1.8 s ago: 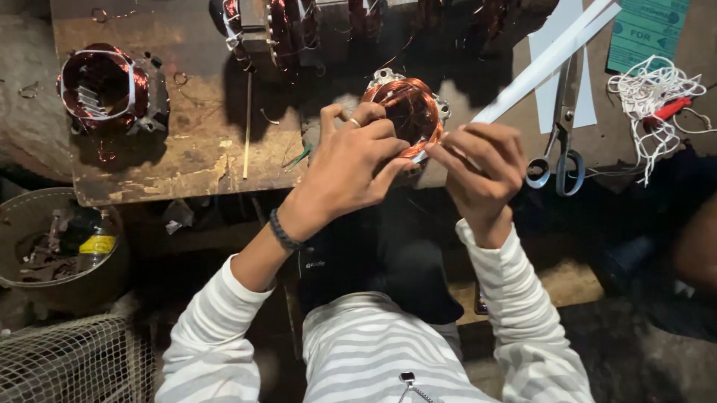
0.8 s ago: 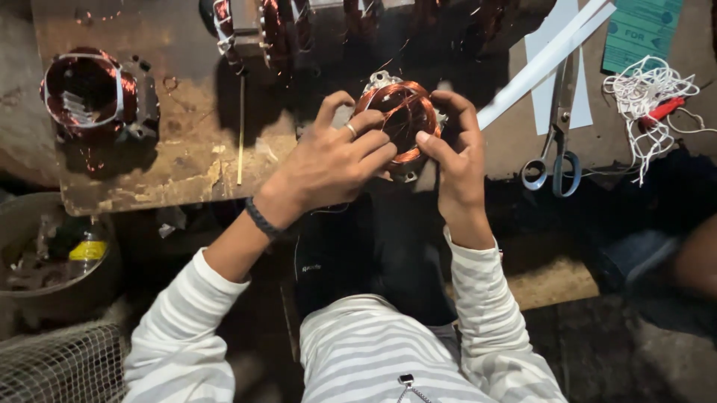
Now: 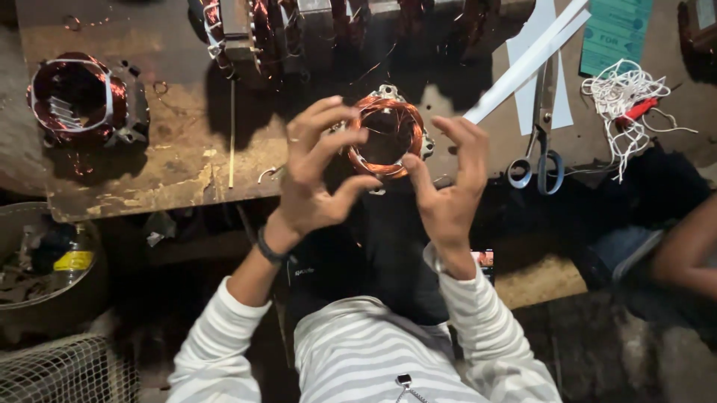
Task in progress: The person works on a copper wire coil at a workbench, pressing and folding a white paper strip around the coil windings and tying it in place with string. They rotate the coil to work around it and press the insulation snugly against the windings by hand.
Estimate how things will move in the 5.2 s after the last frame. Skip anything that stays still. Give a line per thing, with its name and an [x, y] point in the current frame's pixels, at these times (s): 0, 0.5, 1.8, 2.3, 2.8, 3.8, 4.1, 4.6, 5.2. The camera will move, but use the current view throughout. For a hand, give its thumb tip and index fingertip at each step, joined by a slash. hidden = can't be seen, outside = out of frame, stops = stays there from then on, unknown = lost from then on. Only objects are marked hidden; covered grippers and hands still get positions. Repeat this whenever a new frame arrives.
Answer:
stator with bright copper coil: [384, 137] [387, 134] [376, 136] [376, 136] [380, 144] [368, 134] [349, 138] [360, 148] [361, 140]
left hand: [379, 181]/[362, 133] [413, 163]/[399, 94] [356, 200]/[321, 156] [276, 193]/[273, 159] [313, 115]/[318, 61] [313, 78]/[412, 59] [364, 179]/[281, 108] [384, 168]/[372, 94] [350, 31]/[353, 54]
right hand: [405, 153]/[437, 120] [416, 122]/[415, 114] [457, 190]/[460, 188] [418, 198]/[474, 137] [355, 189]/[440, 127] [326, 154]/[375, 68] [368, 95]/[362, 116] [384, 80]/[374, 112] [339, 178]/[405, 113]

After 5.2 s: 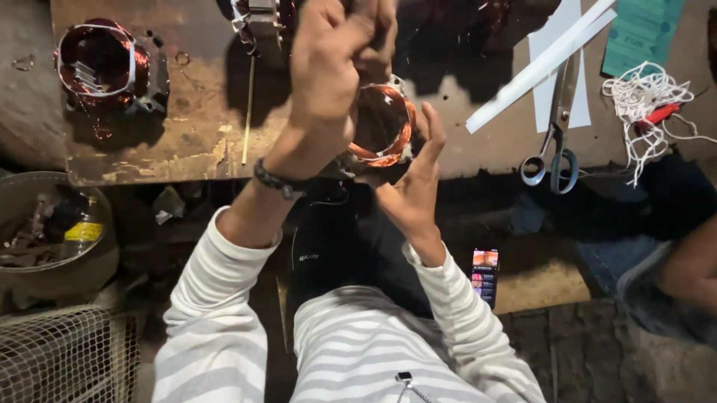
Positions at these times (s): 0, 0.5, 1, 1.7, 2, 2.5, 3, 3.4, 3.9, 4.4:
stator with bright copper coil: [379, 125] [367, 119] [367, 119] [367, 119] [367, 119] [367, 119] [367, 119] [367, 119] [367, 119] [364, 130]
left hand: [380, 6]/[381, 31] [30, 181]/[91, 161] [369, 176]/[396, 183] [370, 200]/[375, 181] [368, 198]/[399, 177] [385, 207]/[391, 181] [387, 227]/[394, 181] [386, 221]/[390, 183] [383, 226]/[392, 196] [328, 219]/[276, 148]
right hand: [353, 164]/[426, 100] [346, 154]/[378, 122] [411, 257]/[394, 243] [403, 207]/[400, 195] [400, 225]/[400, 217] [383, 213]/[385, 206] [386, 202]/[383, 201] [403, 191]/[391, 184] [430, 176]/[415, 168] [366, 214]/[396, 164]

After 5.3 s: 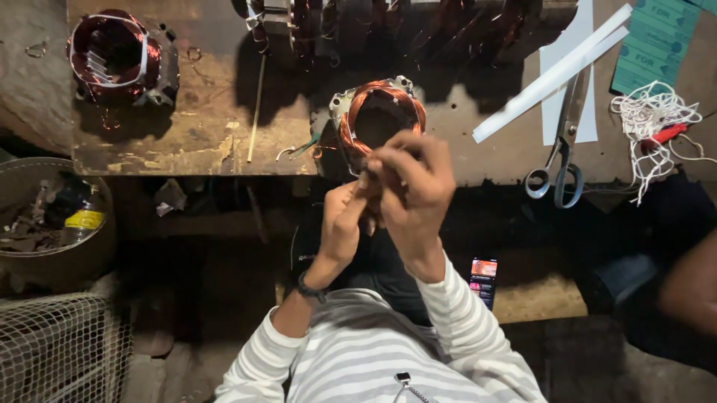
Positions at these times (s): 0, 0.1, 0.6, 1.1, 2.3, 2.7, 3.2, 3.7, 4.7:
left hand: [363, 181]/[383, 202] [349, 178]/[374, 196] [392, 218]/[392, 223] [373, 201]/[403, 177] [384, 233]/[398, 184] [383, 226]/[397, 184] [372, 218]/[355, 175] [321, 183]/[275, 102] [373, 160]/[400, 172]
right hand: [381, 164]/[379, 153] [374, 192]/[378, 179] [420, 204]/[416, 186] [400, 215]/[403, 204] [395, 206]/[389, 202] [405, 191]/[395, 184] [437, 177]/[441, 149] [349, 230]/[384, 177] [412, 220]/[405, 214]

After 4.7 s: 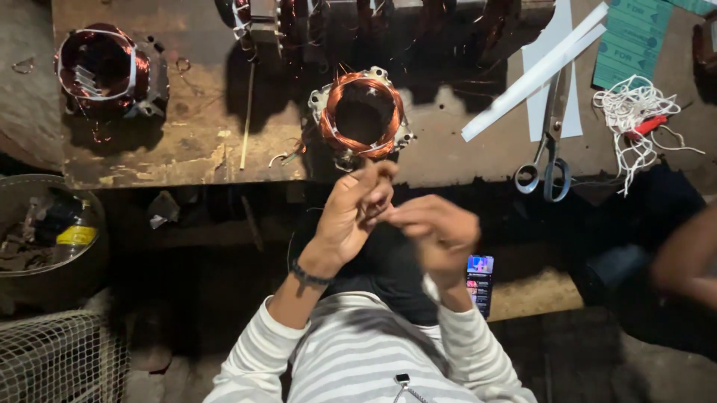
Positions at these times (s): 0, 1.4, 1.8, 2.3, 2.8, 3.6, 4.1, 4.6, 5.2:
stator with bright copper coil: [361, 118] [361, 118] [361, 118] [361, 118] [361, 118] [370, 122] [363, 132] [360, 138] [357, 133]
left hand: [366, 163]/[392, 174] [374, 198]/[391, 183] [386, 207]/[392, 185] [385, 227]/[391, 182] [383, 219]/[395, 180] [358, 221]/[318, 166] [320, 202]/[288, 150] [342, 211]/[294, 151] [359, 210]/[302, 155]
right hand: [406, 220]/[399, 214] [414, 176]/[413, 172] [409, 189]/[410, 186] [407, 192]/[397, 184] [402, 187]/[393, 183] [400, 183]/[410, 151] [373, 215]/[395, 174] [413, 95]/[385, 48] [355, 69]/[359, 54]

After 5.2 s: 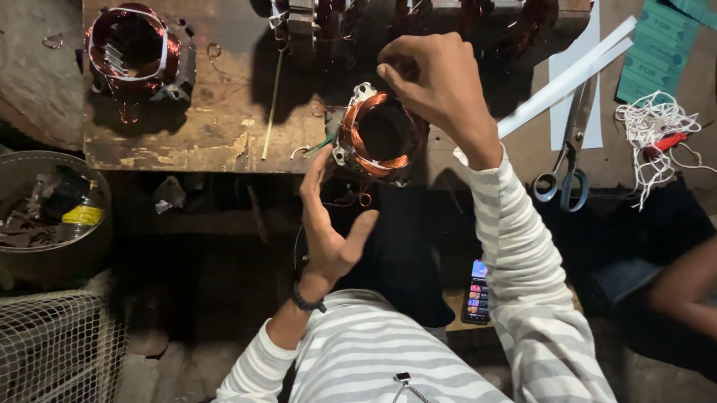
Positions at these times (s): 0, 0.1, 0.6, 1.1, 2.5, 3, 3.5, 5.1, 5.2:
stator with bright copper coil: [379, 134] [379, 134] [381, 135] [384, 140] [390, 128] stops
left hand: [375, 212]/[322, 152] [394, 211]/[321, 156] [397, 189]/[307, 172] [359, 183]/[277, 98] [410, 249]/[411, 234] [386, 205]/[419, 183] [406, 211]/[410, 189] [352, 213]/[343, 187] [337, 216]/[328, 192]
right hand: [379, 68]/[383, 53] [384, 68]/[390, 47] [433, 116]/[418, 106] [414, 182]/[430, 143] [415, 205]/[414, 180] [429, 231]/[422, 219] [412, 214]/[417, 205] [413, 165]/[407, 134] [414, 171]/[404, 147]

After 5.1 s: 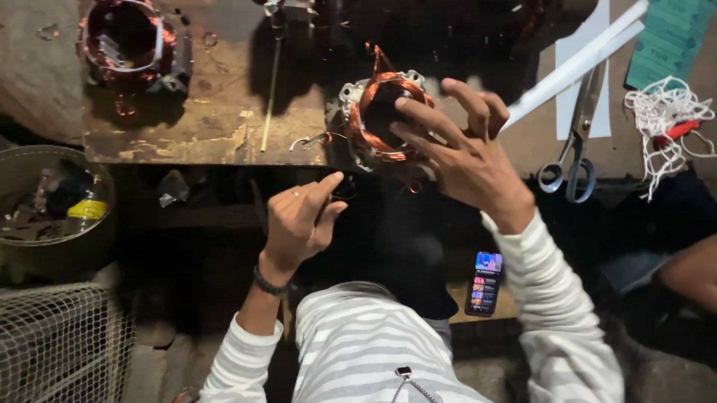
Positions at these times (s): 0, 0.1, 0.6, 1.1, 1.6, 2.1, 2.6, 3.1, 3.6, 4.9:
stator with bright copper coil: [388, 119] [392, 122] [304, 163] [183, 52] [175, 54] [164, 53] [150, 41] stops
stator with dark copper coil: [296, 10] [296, 10] [296, 10] [296, 10] [296, 10] [296, 10] [296, 10] [288, 6] [411, 120] [408, 129]
stator with white-tied coil: [132, 41] [132, 41] [132, 41] [132, 41] [113, 55] [93, 57] [70, 26] stops
left hand: [351, 204]/[341, 177] [336, 207]/[327, 183] [343, 248]/[337, 237] [332, 241]/[326, 229] [334, 239]/[325, 230] [342, 243]/[334, 239] [324, 136]/[305, 109] outside [360, 120]/[361, 108] [397, 122]/[416, 60]
right hand: [412, 156]/[406, 124] [413, 163]/[403, 138] [358, 210]/[328, 179] [196, 56]/[144, 18] [177, 57]/[148, 29] [169, 74]/[131, 21] [415, 157]/[427, 134] [428, 228]/[432, 215] [459, 200]/[468, 186] [412, 125]/[429, 72]

